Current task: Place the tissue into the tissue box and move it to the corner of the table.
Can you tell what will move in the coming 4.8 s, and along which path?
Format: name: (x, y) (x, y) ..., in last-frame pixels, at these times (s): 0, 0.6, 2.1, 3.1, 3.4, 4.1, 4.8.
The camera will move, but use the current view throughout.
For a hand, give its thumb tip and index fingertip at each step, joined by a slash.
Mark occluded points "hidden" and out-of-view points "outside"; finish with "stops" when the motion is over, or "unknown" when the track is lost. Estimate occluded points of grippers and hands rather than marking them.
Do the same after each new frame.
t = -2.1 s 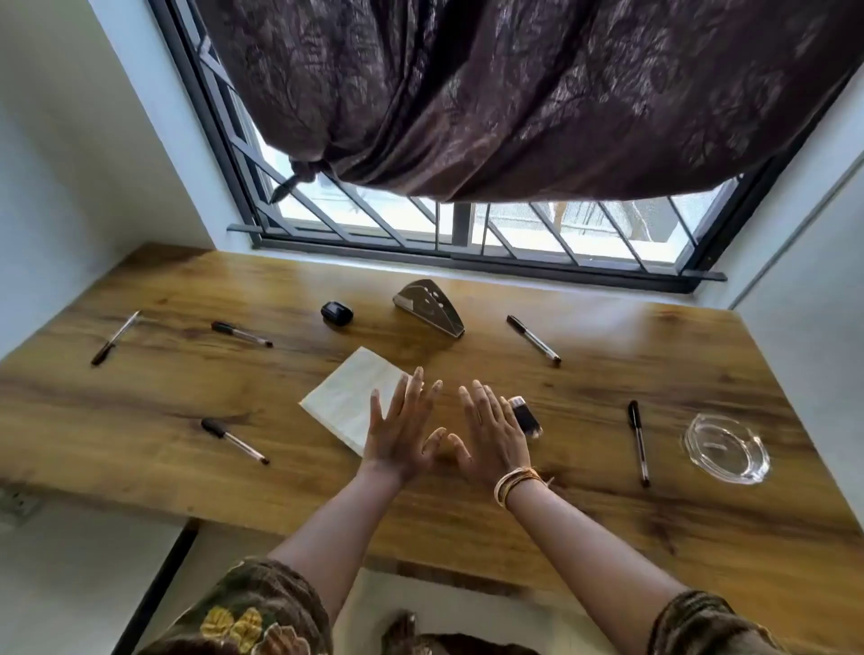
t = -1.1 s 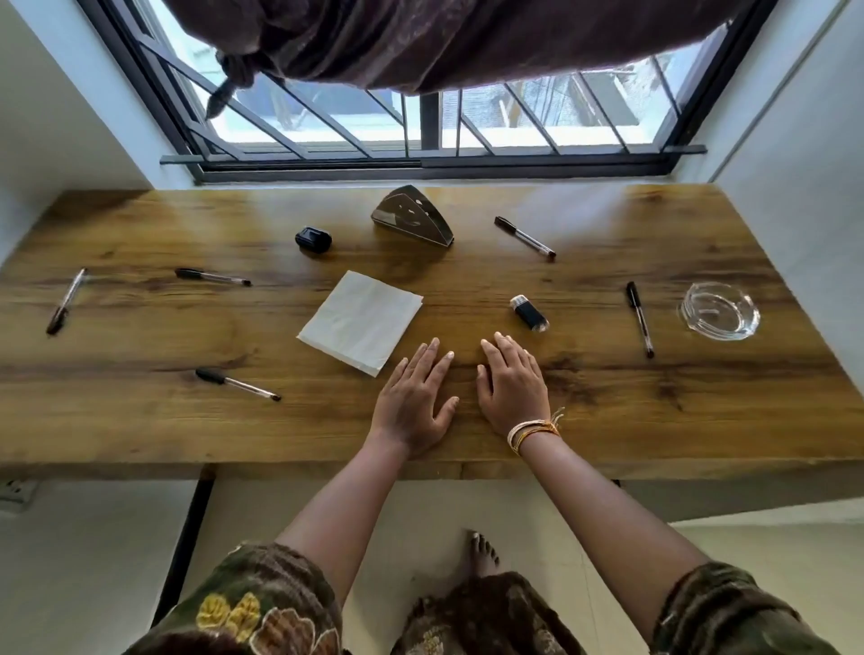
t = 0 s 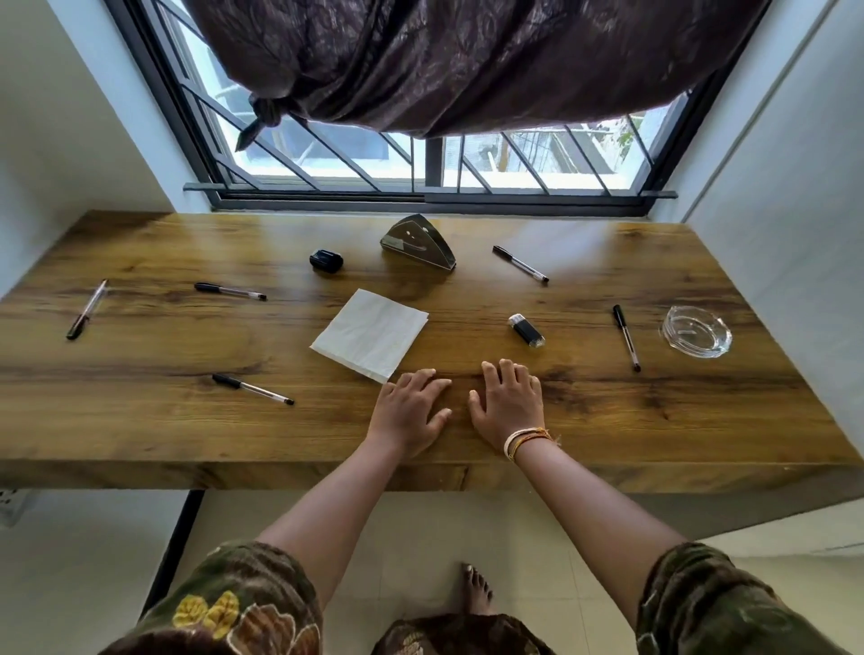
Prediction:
white paper tissues: (370, 334) (381, 330) (376, 294) (377, 258) (395, 232) (414, 200) (418, 224)
left hand: (445, 401)/(443, 372) (353, 336)/(341, 317) (384, 282)/(390, 284) (375, 254)/(371, 254) (377, 232)/(370, 230) (392, 210)/(389, 205) (389, 230)/(388, 229)
right hand: (473, 388)/(488, 367) (411, 323)/(424, 309) (379, 270)/(387, 260) (388, 278)/(400, 275) (413, 242)/(425, 236) (438, 209)/(442, 205) (445, 246)/(448, 231)

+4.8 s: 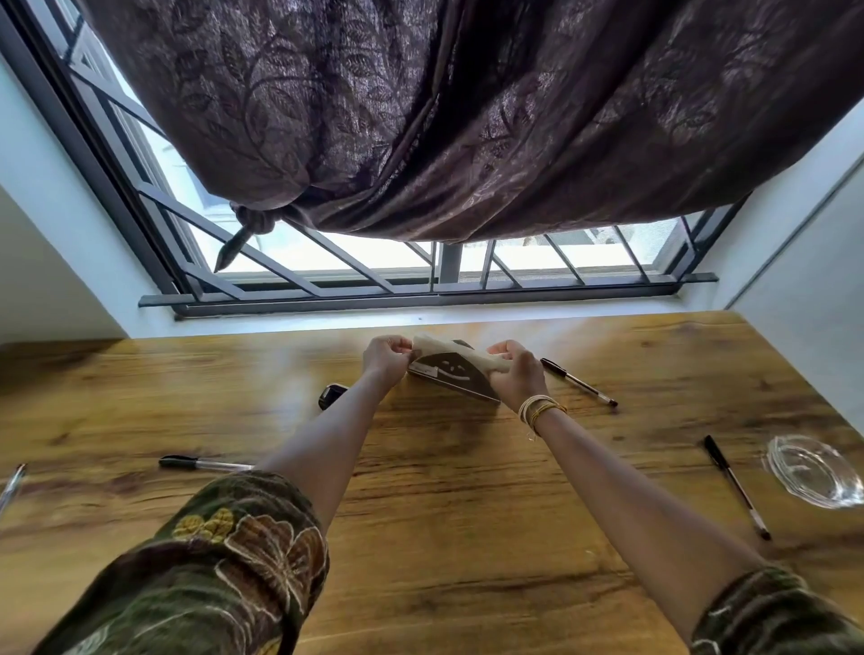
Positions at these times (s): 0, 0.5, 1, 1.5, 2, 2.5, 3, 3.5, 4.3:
white paper tissues: (459, 351) (460, 357) (454, 361) (418, 376) (324, 433) (81, 436) outside outside outside
metal smiley tissue holder: (452, 370) (455, 370) (455, 375) (425, 399) (332, 463) (71, 457) outside outside outside
left hand: (418, 354)/(414, 350) (424, 374)/(425, 353) (426, 385)/(421, 376) (399, 411)/(393, 392) (303, 483)/(293, 463) (58, 480)/(50, 473) outside outside outside
right hand: (495, 376)/(494, 354) (482, 395)/(500, 371) (481, 395)/(502, 373) (456, 402)/(472, 375) (376, 430)/(384, 408) (168, 434)/(172, 408) (45, 425)/(53, 406) (78, 421)/(66, 414) (80, 452)/(77, 430)

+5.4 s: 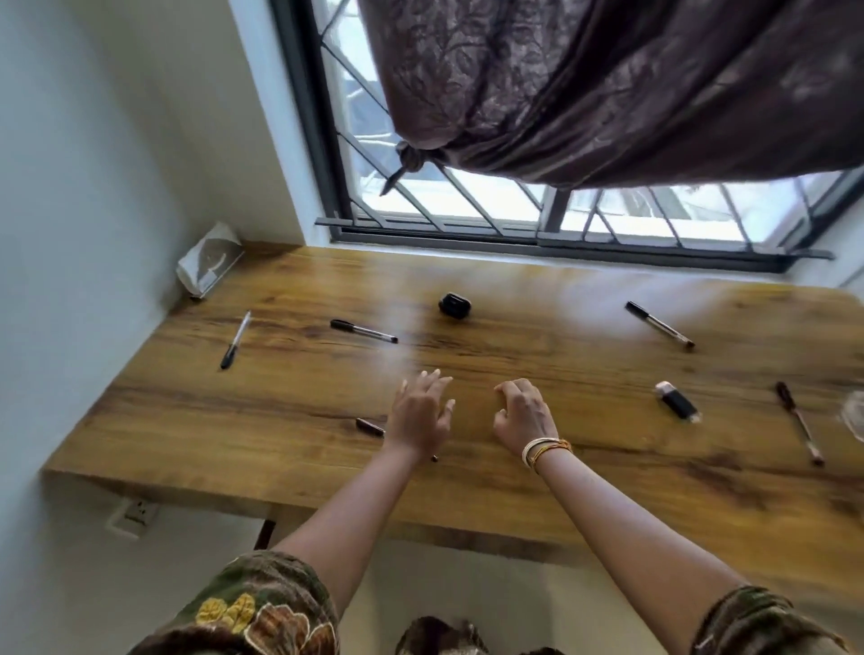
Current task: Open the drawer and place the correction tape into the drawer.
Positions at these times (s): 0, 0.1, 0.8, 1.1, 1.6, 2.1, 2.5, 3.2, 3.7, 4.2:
wooden drawer: (689, 567) (689, 567) (689, 567) (689, 567) (689, 567) (725, 595) (764, 637) outside outside outside
left hand: (453, 405)/(452, 378) (483, 418)/(481, 390) (510, 494)/(507, 449) (510, 492)/(508, 449) (508, 489)/(509, 448) (505, 489)/(508, 450) (525, 529)/(507, 481) outside outside outside
right hand: (510, 418)/(502, 396) (534, 435)/(526, 412) (560, 575)/(551, 570) (608, 575)/(567, 562) (666, 563)/(627, 548) (682, 596)/(633, 567) outside outside outside outside

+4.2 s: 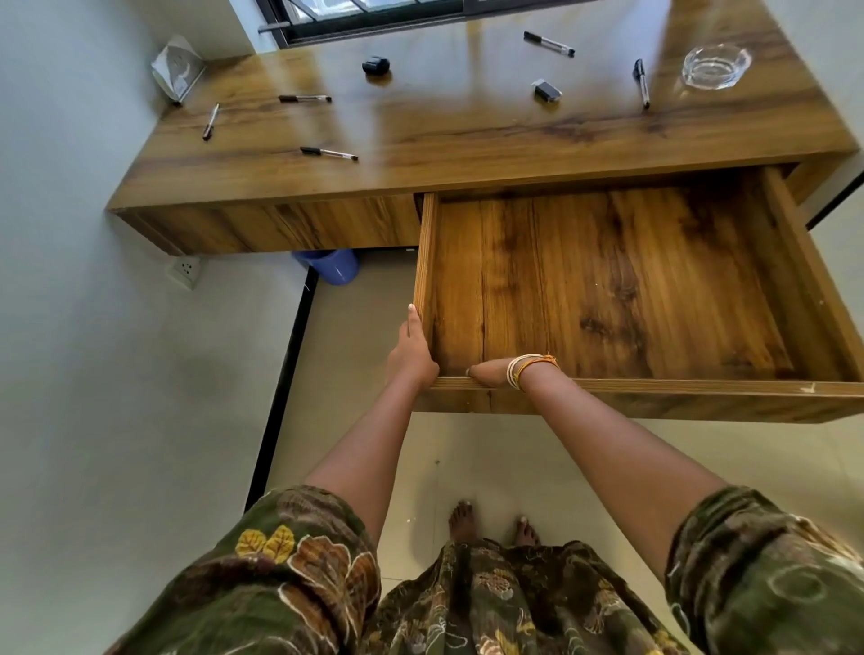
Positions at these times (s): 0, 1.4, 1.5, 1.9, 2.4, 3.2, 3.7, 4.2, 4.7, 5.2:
wooden drawer: (621, 294) (596, 307) stops
black correction tape: (547, 90) (547, 90) (547, 90) (547, 90) (537, 105) (475, 215) (466, 233) stops
left hand: (429, 364)/(406, 304) (499, 151)/(475, 132) (500, 151)/(477, 135) (498, 153)/(485, 132) (498, 153)/(485, 131) (436, 195)/(431, 159) (436, 196)/(430, 159) (435, 197)/(432, 160) (439, 224)/(427, 171) (420, 224)/(405, 183)
right hand: (469, 370)/(483, 372) (522, 141)/(541, 113) (524, 132)/(545, 104) (534, 107)/(555, 80) (533, 117)/(545, 95) (469, 219)/(472, 211) (465, 231)/(474, 235) (474, 236)/(479, 238) (484, 253)/(485, 242) (470, 235)/(465, 222)

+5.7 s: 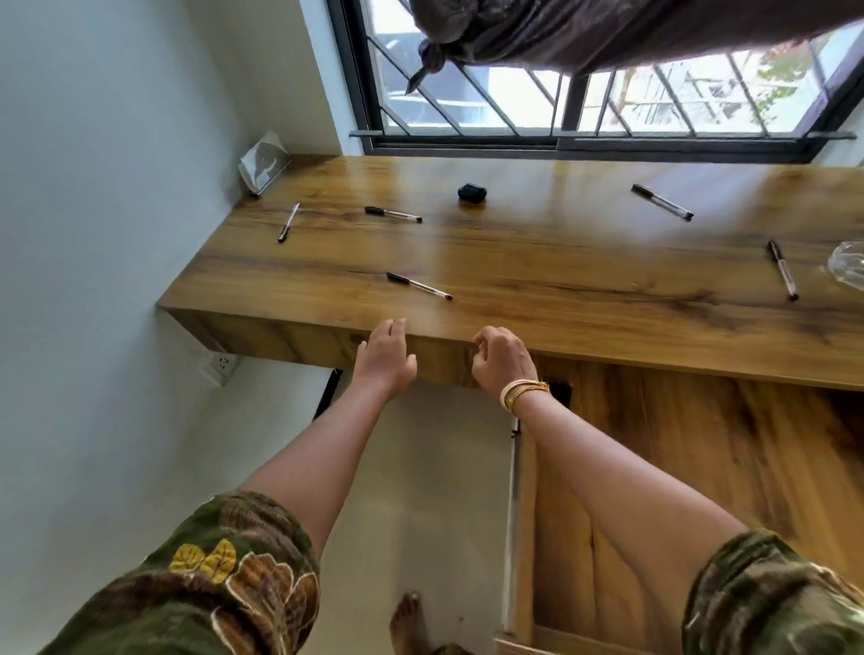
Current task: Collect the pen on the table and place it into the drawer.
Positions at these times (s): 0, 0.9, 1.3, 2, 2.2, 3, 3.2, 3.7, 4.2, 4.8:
clear pen with black cap: (420, 286) (420, 286) (406, 255) (304, 229) (269, 231) (263, 232) (282, 227) (305, 224) (325, 224) (339, 221)
clear pen with black cap: (289, 221) (289, 221) (289, 221) (289, 221) (289, 221) (289, 204) (293, 216) (309, 220) (330, 222) (346, 219)
clear pen with black cap: (393, 213) (393, 213) (393, 213) (393, 213) (393, 213) (393, 213) (393, 213) (393, 213) (386, 206) (352, 200)
left hand: (413, 355)/(400, 318) (355, 286)/(353, 274) (347, 250)/(352, 251) (299, 220)/(301, 222) (266, 219)/(267, 221) (261, 218)/(260, 220) (280, 214)/(279, 214) (306, 210)/(306, 210) (328, 208)/(327, 210) (343, 207)/(342, 207)
right hand: (486, 354)/(478, 343) (426, 286)/(442, 276) (405, 257)/(411, 257) (307, 224)/(310, 230) (307, 222)/(301, 221) (280, 203)/(284, 203) (282, 211)/(285, 210) (307, 213)/(308, 211) (383, 207)/(395, 205) (352, 209)/(349, 200)

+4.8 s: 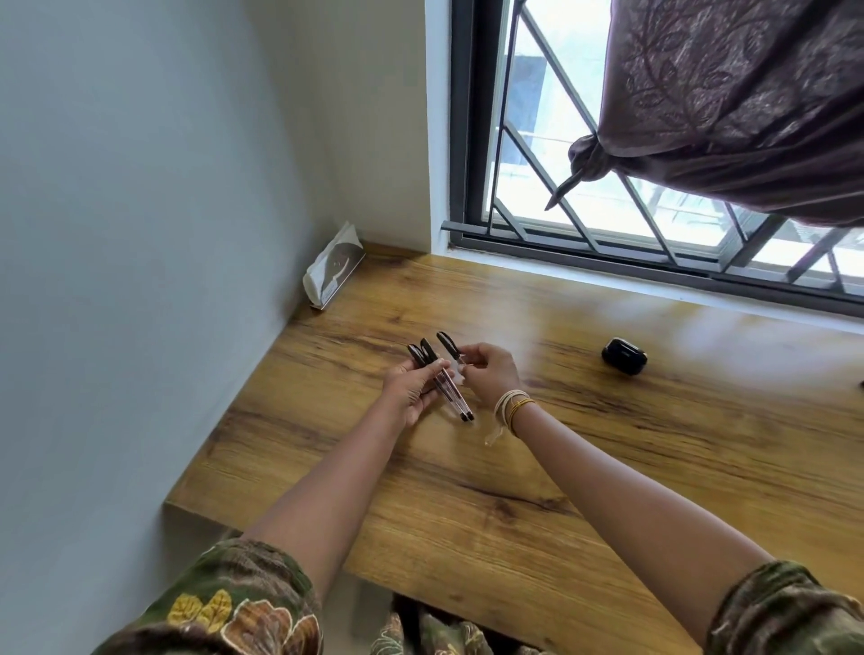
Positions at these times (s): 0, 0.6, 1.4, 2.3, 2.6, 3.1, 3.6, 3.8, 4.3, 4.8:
clear pen with black cap: (437, 382) (442, 383) (564, 400) (730, 419) (738, 419) (737, 416) (746, 433) (765, 447) (808, 477) (821, 489)
clear pen with black cap: (447, 380) (452, 381) (574, 401) (730, 421) (736, 421) (732, 415) (741, 432) (763, 445) (804, 473) (817, 486)
clear pen with black cap: (462, 359) (459, 379) (585, 401) (747, 418) (754, 419) (749, 414) (758, 431) (781, 446) (827, 477) (841, 491)
clear pen with black cap: outside outside outside outside outside (808, 418) (763, 430) (783, 447) (826, 476) (840, 490)
left hand: (447, 366)/(443, 362) (455, 365)/(454, 365) (583, 385)/(582, 388) (760, 405)/(751, 407) (764, 416)/(761, 407) (761, 409)/(756, 402) (775, 423)/(770, 418) (798, 436)/(784, 430) (845, 468)/(825, 455) (858, 483)/(845, 471)
right hand: (458, 370)/(455, 354) (449, 379)/(454, 368) (637, 388)/(630, 390) outside outside (807, 424)/(809, 421) (781, 436)/(779, 430) (835, 459)/(828, 457) outside outside

